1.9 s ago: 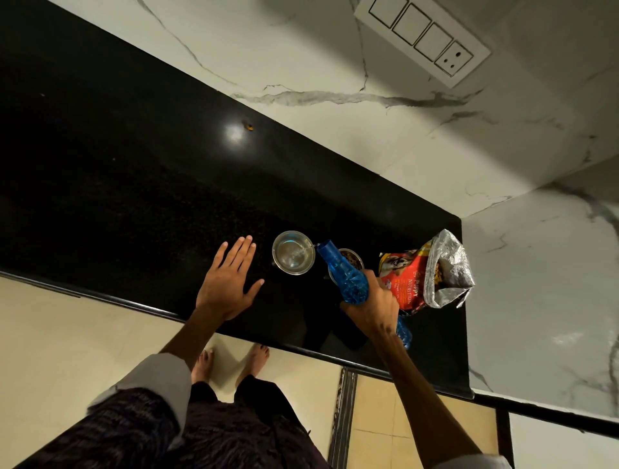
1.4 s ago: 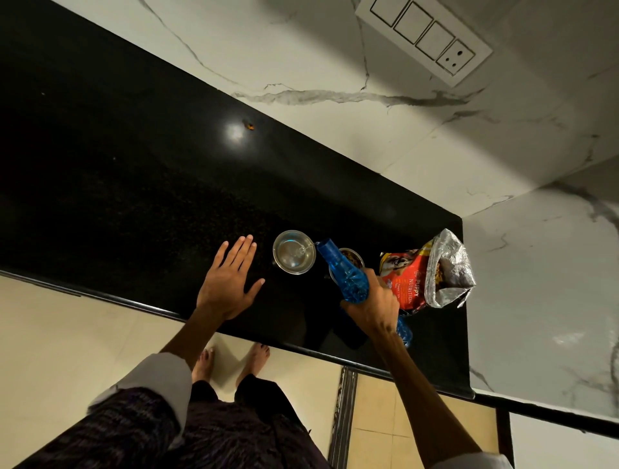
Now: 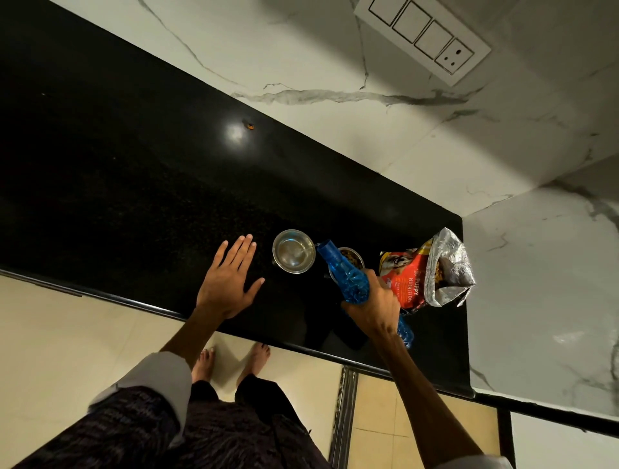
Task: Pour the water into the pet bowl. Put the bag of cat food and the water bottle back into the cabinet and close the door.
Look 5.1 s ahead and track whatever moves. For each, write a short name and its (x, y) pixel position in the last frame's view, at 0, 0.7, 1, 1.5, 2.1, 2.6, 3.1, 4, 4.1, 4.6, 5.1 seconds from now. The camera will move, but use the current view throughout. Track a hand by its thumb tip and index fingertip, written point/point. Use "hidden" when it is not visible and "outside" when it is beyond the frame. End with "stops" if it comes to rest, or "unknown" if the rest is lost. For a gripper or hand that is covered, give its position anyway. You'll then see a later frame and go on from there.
blue plastic water bottle: (364, 294) (357, 285) (343, 279) (286, 255) (254, 213) (261, 206) (261, 211) (328, 227) (328, 227) (328, 227) hidden
left hand: (260, 277)/(249, 243) (261, 278)/(251, 245) (263, 284)/(251, 247) (271, 302)/(253, 253) (246, 253)/(233, 225) (257, 242)/(239, 211) (260, 238)/(231, 214) (531, 163)/(519, 155) (596, 153)/(567, 144) outside outside
right hand: (343, 303)/(362, 275) (333, 294)/(357, 264) (317, 285)/(342, 254) (255, 262)/(282, 229) (225, 222)/(257, 197) (231, 213)/(264, 188) (269, 216)/(300, 191) (556, 160)/(610, 140) (609, 151)/outside outside outside

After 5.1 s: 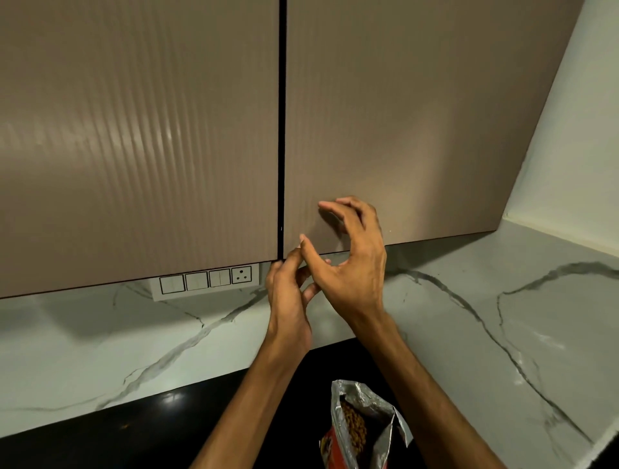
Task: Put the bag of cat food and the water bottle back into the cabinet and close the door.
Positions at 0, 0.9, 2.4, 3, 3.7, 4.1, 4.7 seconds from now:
beige cabinet door with white inner face: (411, 121) (487, 102) outside outside outside outside outside
left hand: (300, 245)/(305, 252) (349, 301)/(372, 298) outside outside outside outside outside
right hand: (305, 236)/(324, 203) (357, 292)/(397, 245) outside outside outside outside outside

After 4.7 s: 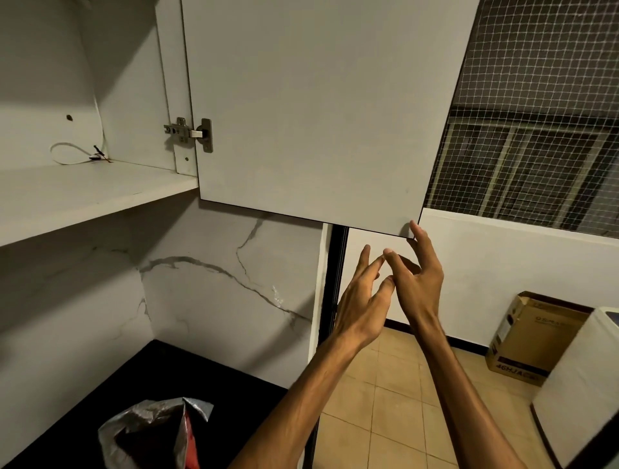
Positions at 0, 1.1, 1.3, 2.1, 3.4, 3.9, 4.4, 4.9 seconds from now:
red foil-lined cat food bag: (155, 440) (155, 440) (155, 440) (155, 440) (156, 436) (152, 391) (156, 333) (169, 283)
left hand: (395, 273)/(388, 247) (272, 335)/(268, 311) (240, 367)/(235, 344) outside (129, 467)/(122, 467) (129, 428)/(118, 414) (115, 359)/(114, 343) (137, 286)/(143, 288)
right hand: (389, 250)/(413, 221) (278, 335)/(281, 311) (251, 364)/(249, 346) (210, 441)/(200, 433) (187, 448)/(177, 431) (190, 402)/(177, 382) (187, 341)/(177, 316) (203, 273)/(191, 262)

